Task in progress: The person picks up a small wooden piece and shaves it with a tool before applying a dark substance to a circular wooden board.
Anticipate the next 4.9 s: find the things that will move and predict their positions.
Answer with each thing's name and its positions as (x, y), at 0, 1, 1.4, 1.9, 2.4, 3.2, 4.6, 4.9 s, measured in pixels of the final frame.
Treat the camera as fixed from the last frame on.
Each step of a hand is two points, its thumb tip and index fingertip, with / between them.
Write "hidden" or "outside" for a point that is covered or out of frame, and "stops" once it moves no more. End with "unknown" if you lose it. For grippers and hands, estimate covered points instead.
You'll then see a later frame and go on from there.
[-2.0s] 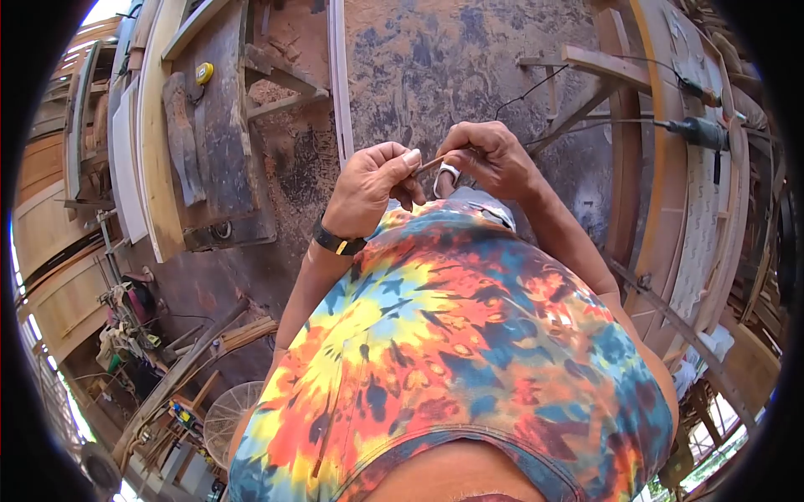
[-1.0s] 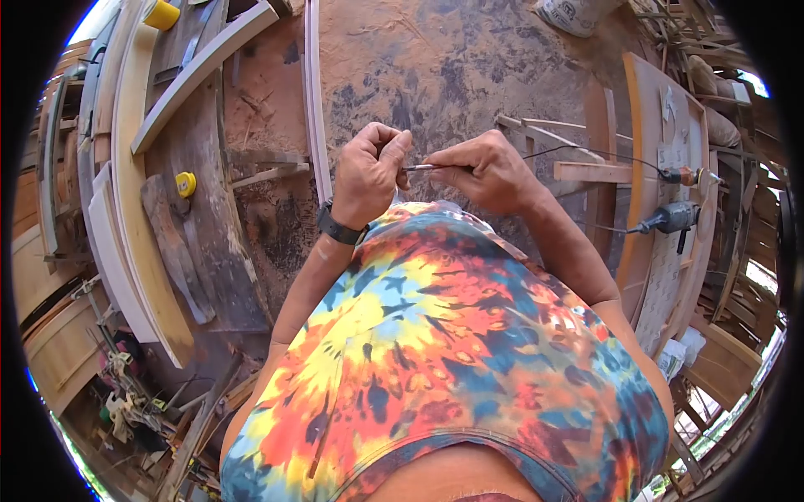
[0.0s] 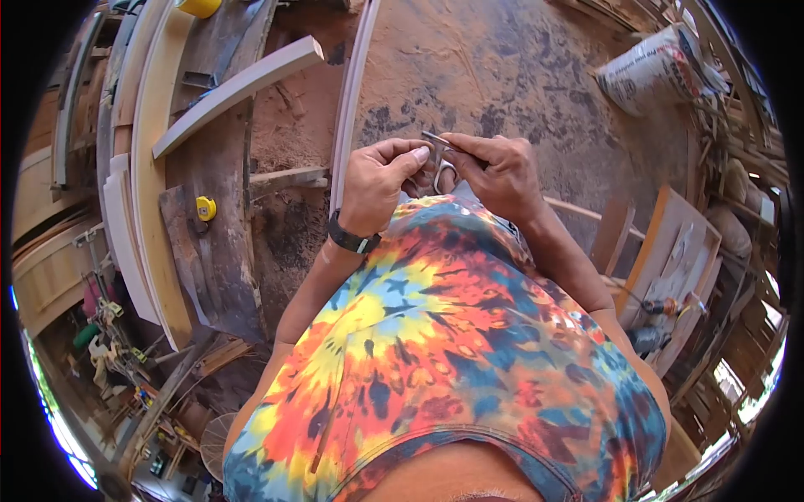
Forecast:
thin brown pencil with dark tip: (437, 139) (481, 36) (481, 22) (474, 23) (472, 32) (492, 43) (496, 49) (496, 49)
left hand: (420, 152)/(428, 150) (469, 43)/(473, 48) (462, 25)/(466, 31) (456, 25)/(462, 31) (458, 34)/(464, 40) (472, 40)/(479, 50) (480, 50)/(484, 54) (481, 49)/(487, 54)
right hand: (448, 154)/(446, 137) (500, 56)/(491, 35) (492, 40)/(483, 20) (485, 39)/(475, 17) (490, 52)/(478, 30) (503, 60)/(491, 37) (510, 66)/(496, 44) (512, 70)/(499, 46)

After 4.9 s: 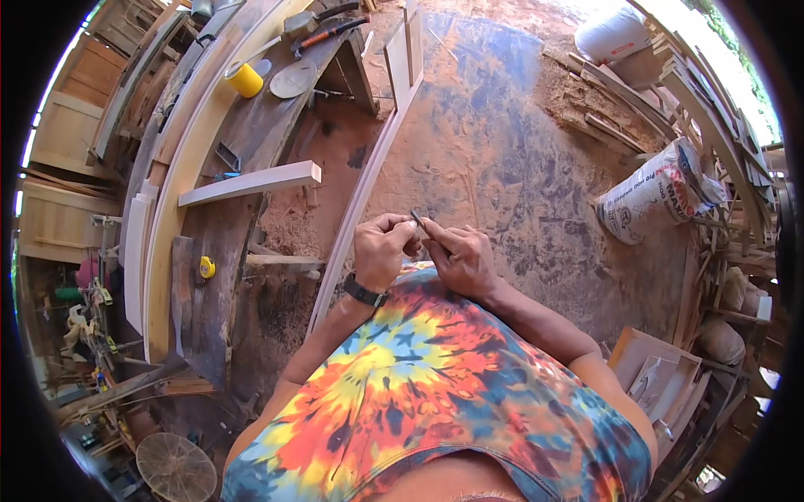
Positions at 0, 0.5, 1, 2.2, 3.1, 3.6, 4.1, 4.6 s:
thin brown pencil with dark tip: (420, 223) (442, 224) (448, 228) (446, 227) (455, 224) (453, 225) (453, 223) (459, 219)
left hand: (409, 221)/(416, 224) (425, 224)/(431, 224) (434, 225)/(442, 230) (434, 225)/(440, 231) (438, 228)/(445, 234) (440, 225)/(451, 225) stops
right hand: (431, 242)/(422, 220) (447, 242)/(444, 224) (453, 244)/(448, 224) (449, 241)/(445, 228) (463, 233)/(449, 237) (464, 232)/(447, 240) (455, 231)/(451, 236) (469, 220)/(455, 231)

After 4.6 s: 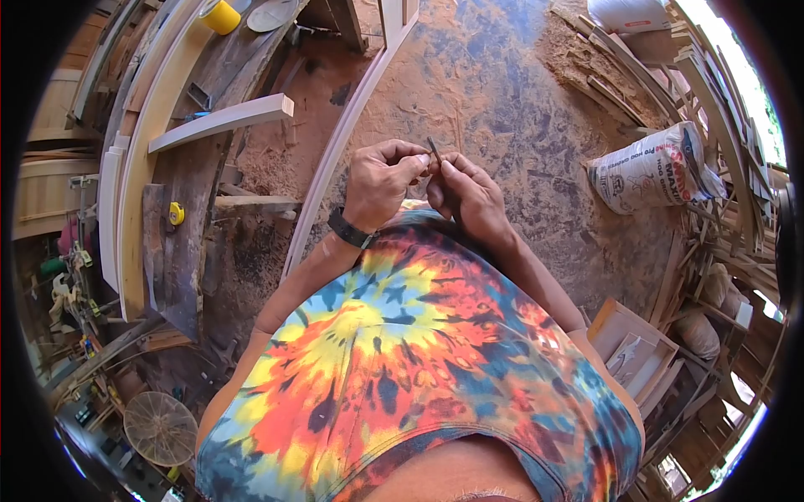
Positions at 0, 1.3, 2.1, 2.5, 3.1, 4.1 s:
thin brown pencil with dark tip: (437, 157) (401, 95) outside outside stops
left hand: (420, 157)/(428, 156) (391, 63)/(399, 55) (289, 6)/(268, 6) (293, 13)/(264, 16) (296, 18)/(269, 15) (294, 16)/(270, 12)
right hand: (449, 159)/(432, 171) (417, 92)/(412, 101) outside outside stops

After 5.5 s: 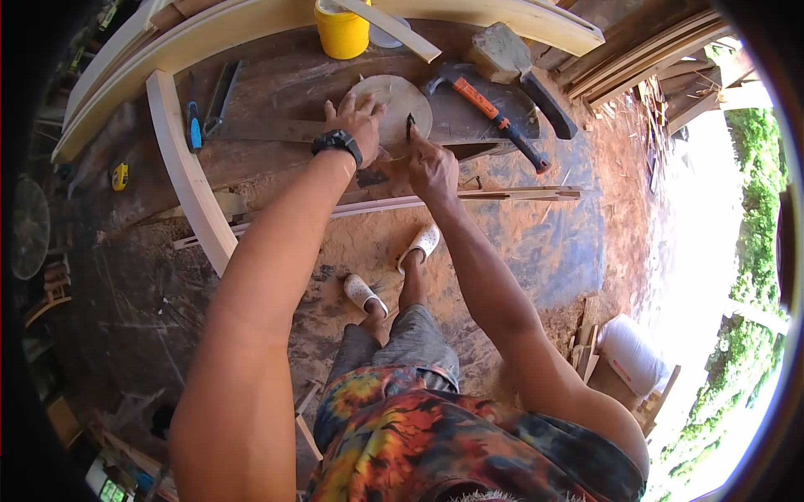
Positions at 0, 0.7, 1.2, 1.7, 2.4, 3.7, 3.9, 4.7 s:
thin brown pencil with dark tip: (411, 129) (415, 138) (425, 139) (413, 131) (413, 137) (413, 129) (414, 136) (410, 126)
right hand: (414, 147)/(413, 131) (416, 162)/(414, 140) (433, 153)/(425, 135) (421, 150)/(419, 132) (415, 159)/(414, 137) (418, 143)/(415, 127) stops

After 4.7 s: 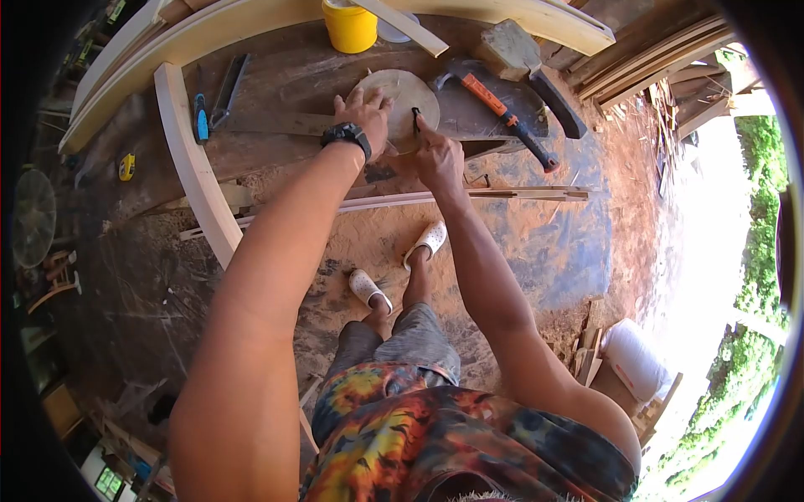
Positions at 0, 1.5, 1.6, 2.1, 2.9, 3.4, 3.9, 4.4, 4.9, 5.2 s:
thin brown pencil with dark tip: (417, 120) (425, 131) (424, 130) (422, 129) (423, 136) (421, 124) (425, 124) (424, 134) (420, 121) (418, 119)

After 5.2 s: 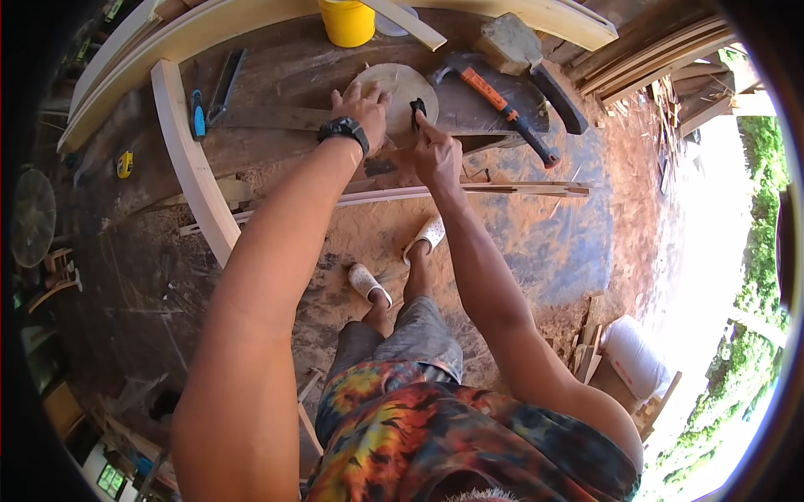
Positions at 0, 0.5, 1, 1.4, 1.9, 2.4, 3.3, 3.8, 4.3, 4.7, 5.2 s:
thin brown pencil with dark tip: (416, 113) (417, 118) (423, 116) (419, 121) (419, 128) (416, 115) (425, 127) (423, 124) (422, 114) (422, 116) (422, 123)

